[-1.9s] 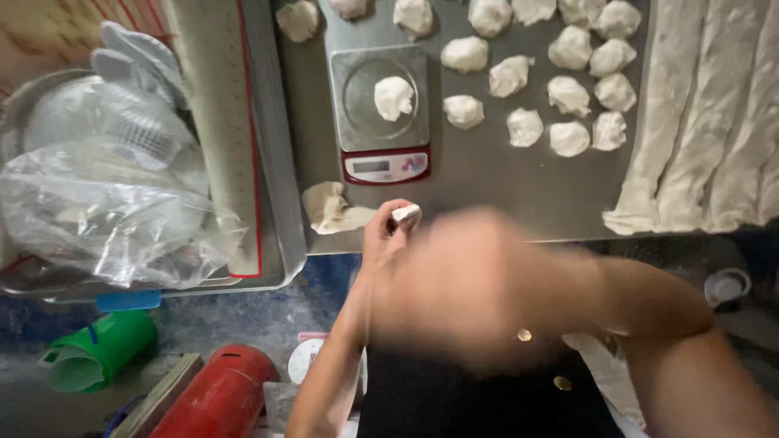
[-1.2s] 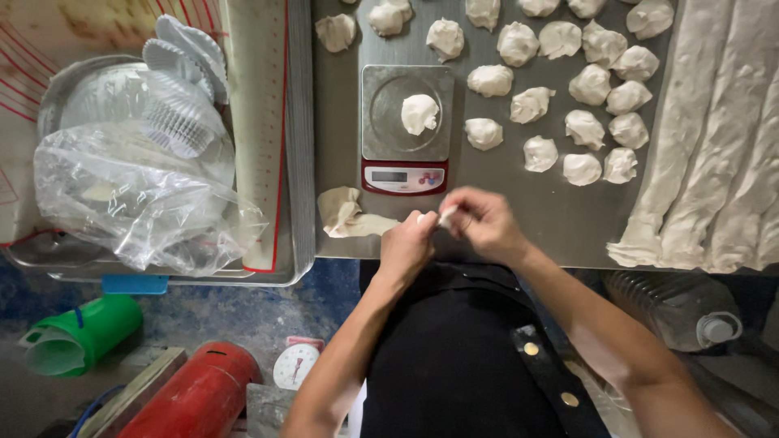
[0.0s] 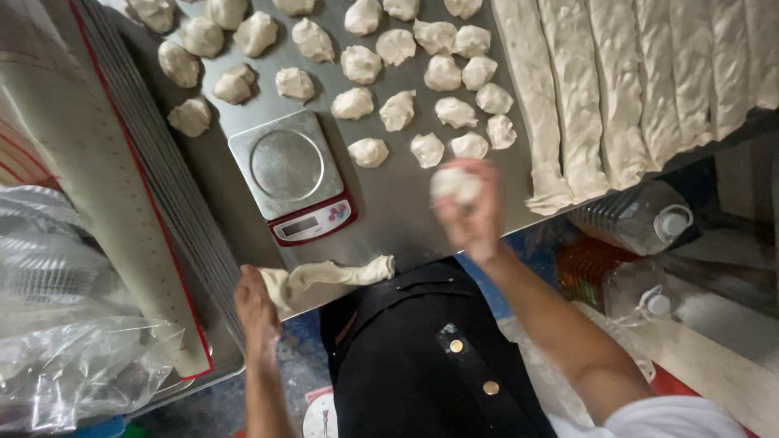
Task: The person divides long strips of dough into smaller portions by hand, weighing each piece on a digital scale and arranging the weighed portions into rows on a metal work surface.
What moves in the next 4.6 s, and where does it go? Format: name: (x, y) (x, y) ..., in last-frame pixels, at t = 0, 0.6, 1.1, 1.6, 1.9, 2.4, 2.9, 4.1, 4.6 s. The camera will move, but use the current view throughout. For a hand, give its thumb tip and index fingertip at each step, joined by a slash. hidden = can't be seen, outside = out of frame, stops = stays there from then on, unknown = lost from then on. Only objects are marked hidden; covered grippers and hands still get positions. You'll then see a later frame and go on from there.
dough strip: (323, 275) (378, 260) (367, 254) (363, 262) (348, 269) (346, 267) (355, 264) (361, 272) (336, 275)
dough ball: (454, 185) (503, 172) stops
dough ball: hidden hidden hidden (369, 346) (273, 186) (263, 171) (263, 171) (263, 171) (275, 158)
left hand: (247, 266)/(274, 273) (387, 272)/(372, 233) (390, 274)/(384, 251) (352, 246)/(346, 251) (337, 260)/(321, 256) (336, 260)/(320, 241) (343, 257)/(343, 251) (347, 265)/(345, 261) (319, 273)/(277, 272)
right hand: (446, 192)/(459, 165) (382, 246)/(377, 230) (362, 247)/(369, 231) (372, 363)/(368, 361) (294, 246)/(277, 219) (341, 265)/(335, 254) (321, 260)/(318, 256) (327, 260)/(324, 257) (266, 174)/(262, 152)

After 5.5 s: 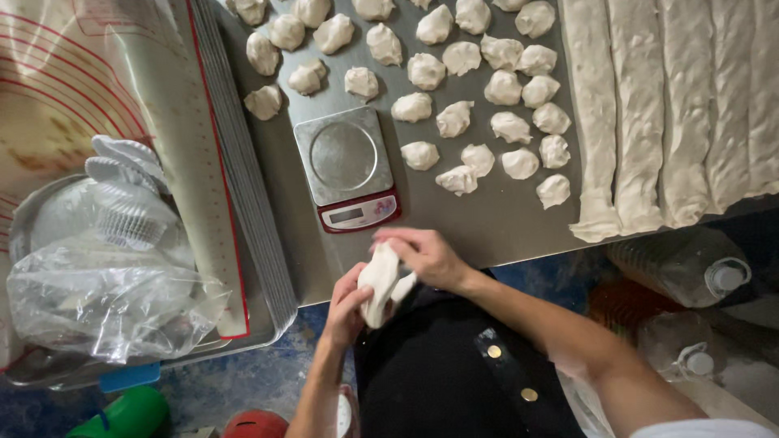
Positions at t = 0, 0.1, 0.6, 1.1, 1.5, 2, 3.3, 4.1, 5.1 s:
dough strip: (383, 283) (374, 293) (336, 273) (332, 278) (340, 272) (342, 270) (356, 270) (342, 272) (402, 260)
dough ball: hidden hidden hidden (351, 298) (336, 152) (336, 152) (336, 152) (335, 150) (498, 191)
left hand: (365, 287)/(377, 269) (359, 308)/(370, 277) (386, 271)/(351, 239) (391, 254)/(382, 250) (374, 262)/(374, 251) (401, 255)/(395, 246) (371, 253)/(383, 264) (391, 265)/(374, 231) (417, 277)/(420, 256)
right hand: (392, 242)/(377, 238) (381, 248)/(355, 248) (356, 242)/(360, 242) (359, 300)/(344, 271) (376, 259)/(370, 248) (399, 246)/(400, 242) (375, 261)/(364, 250) (328, 174)/(323, 148) (420, 233)/(411, 227)

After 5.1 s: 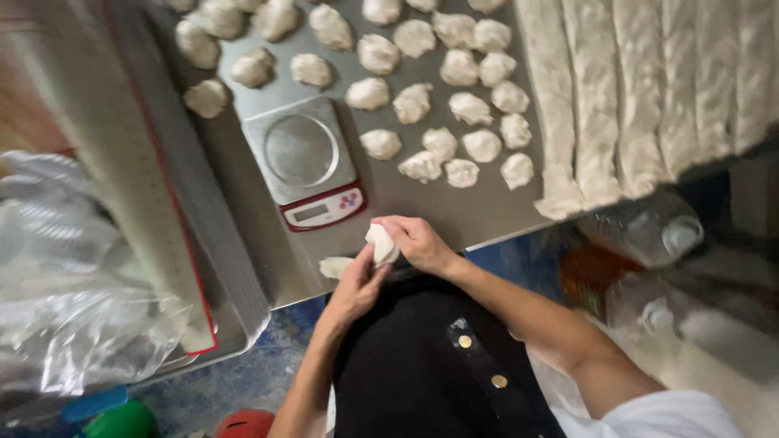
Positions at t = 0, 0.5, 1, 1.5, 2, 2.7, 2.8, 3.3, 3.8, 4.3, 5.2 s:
dough strip: (372, 251) (345, 256) (352, 266) (326, 260) (326, 261) (324, 259) (323, 256) (347, 246) (404, 238) (373, 219) (356, 249)
dough ball: hidden hidden (284, 151) (277, 141) (277, 141) (276, 144) (279, 142) (400, 208) (496, 181) stops
left hand: (387, 267)/(389, 246) (370, 249)/(359, 238) (368, 303)/(354, 301) (349, 264)/(337, 248) (352, 261)/(330, 238) (361, 262)/(338, 227) (363, 272)/(340, 237) (339, 268)/(338, 262) (386, 261)/(402, 248) (377, 246)/(353, 207) (364, 264)/(324, 220)
right hand: (386, 224)/(377, 217) (359, 235)/(361, 239) (305, 209)/(293, 182) (363, 263)/(355, 246) (354, 248)/(355, 242) (273, 183)/(266, 146) (270, 178)/(265, 140) (396, 201)/(398, 197) (424, 213)/(415, 200) (366, 215)/(373, 198) (358, 255)/(351, 246)

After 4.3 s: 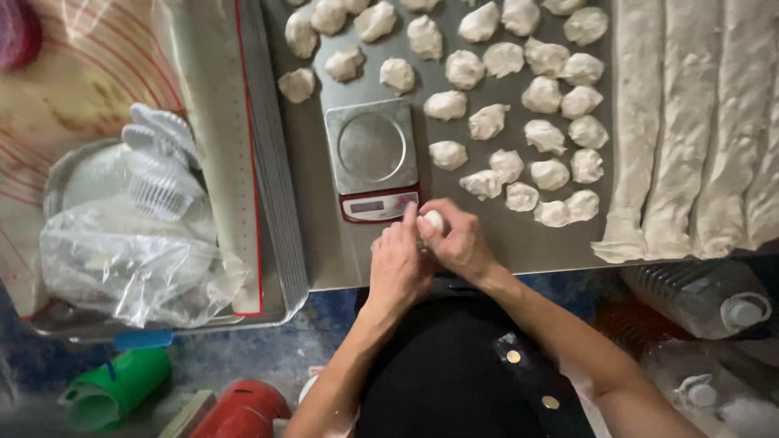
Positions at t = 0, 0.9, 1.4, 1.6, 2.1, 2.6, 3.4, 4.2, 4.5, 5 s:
dough strip: (426, 229) (398, 254) (400, 269) (401, 274) (377, 252) (401, 269) (389, 268) hidden hidden hidden
left hand: (425, 255)/(410, 213) (404, 270)/(375, 219) (401, 274)/(400, 270) (402, 282)/(391, 254) (379, 244)/(389, 252) (403, 275)/(398, 275) (394, 249)/(398, 262) (381, 249)/(380, 272) (374, 233)/(363, 222) (381, 189)/(365, 173)
right hand: (421, 223)/(429, 208) (402, 260)/(397, 250) (385, 260)/(383, 257) (357, 186)/(361, 147) (382, 256)/(375, 242) (387, 192)/(385, 185) (387, 267)/(387, 261) (404, 230)/(405, 220) (405, 167)/(406, 156) (354, 132)/(359, 107)

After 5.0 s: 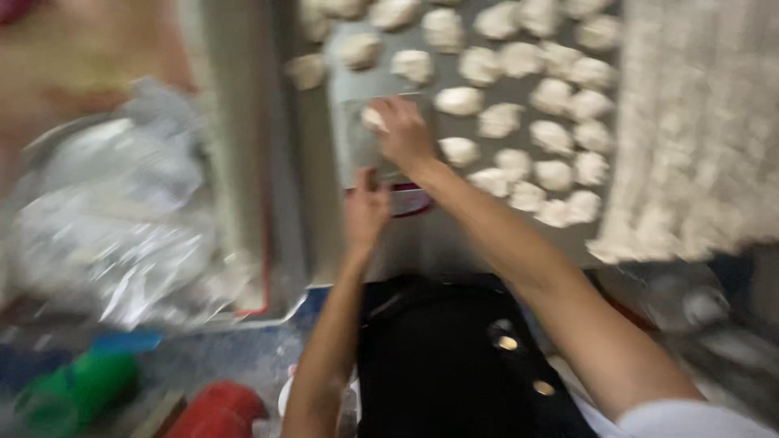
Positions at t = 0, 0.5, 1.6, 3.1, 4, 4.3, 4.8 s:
dough ball: (583, 206) (583, 206) (583, 206) (583, 206) (583, 206) (590, 204) (695, 211)
dough ball: (554, 213) (554, 213) (554, 213) (554, 213) (554, 213) (556, 209) (528, 243)
dough ball: (376, 118) (412, 179) (383, 136) (570, 244) (572, 288) (640, 271) (763, 240)
left hand: (389, 181)/(373, 165) (386, 245)/(388, 248) (377, 284)/(378, 258) (422, 261)/(417, 233) (495, 263)/(496, 253) (573, 248)/(584, 231) (583, 251)/(565, 228)
right hand: (366, 121)/(372, 96) (416, 166)/(413, 160) (424, 141)/(417, 128) (568, 248)/(587, 239) (599, 258)/(578, 272) (592, 209)/(593, 195) (713, 235)/(698, 210)

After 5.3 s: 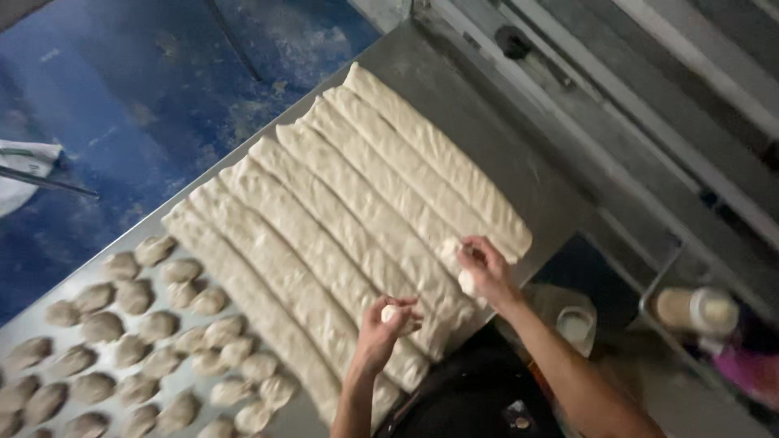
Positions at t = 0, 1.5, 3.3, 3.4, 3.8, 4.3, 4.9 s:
dough ball: (452, 252) (404, 30) hidden hidden hidden (408, 32) (408, 32)
dough ball: (394, 316) (385, 294) hidden hidden hidden (436, 63) (436, 63)
dough ball: (470, 282) hidden hidden hidden hidden (422, 47) (422, 47)
dough ball: (276, 391) (276, 391) (276, 391) (276, 388) (315, 425) (256, 423) (347, 289)
dough ball: (258, 367) (258, 367) (258, 367) (258, 367) (255, 360) (391, 320) (448, 79)
left hand: (400, 307)/(407, 306) (387, 272)/(403, 283) (297, 361)/(287, 360) (272, 389)/(253, 396) outside (257, 405)/(247, 422) (359, 279)/(347, 275)
right hand: (461, 253)/(459, 246) (399, 38)/(406, 13) (371, 172)/(379, 170) (343, 264)/(326, 260) (259, 371)/(249, 364) (378, 320)/(365, 315) (451, 74)/(454, 53)

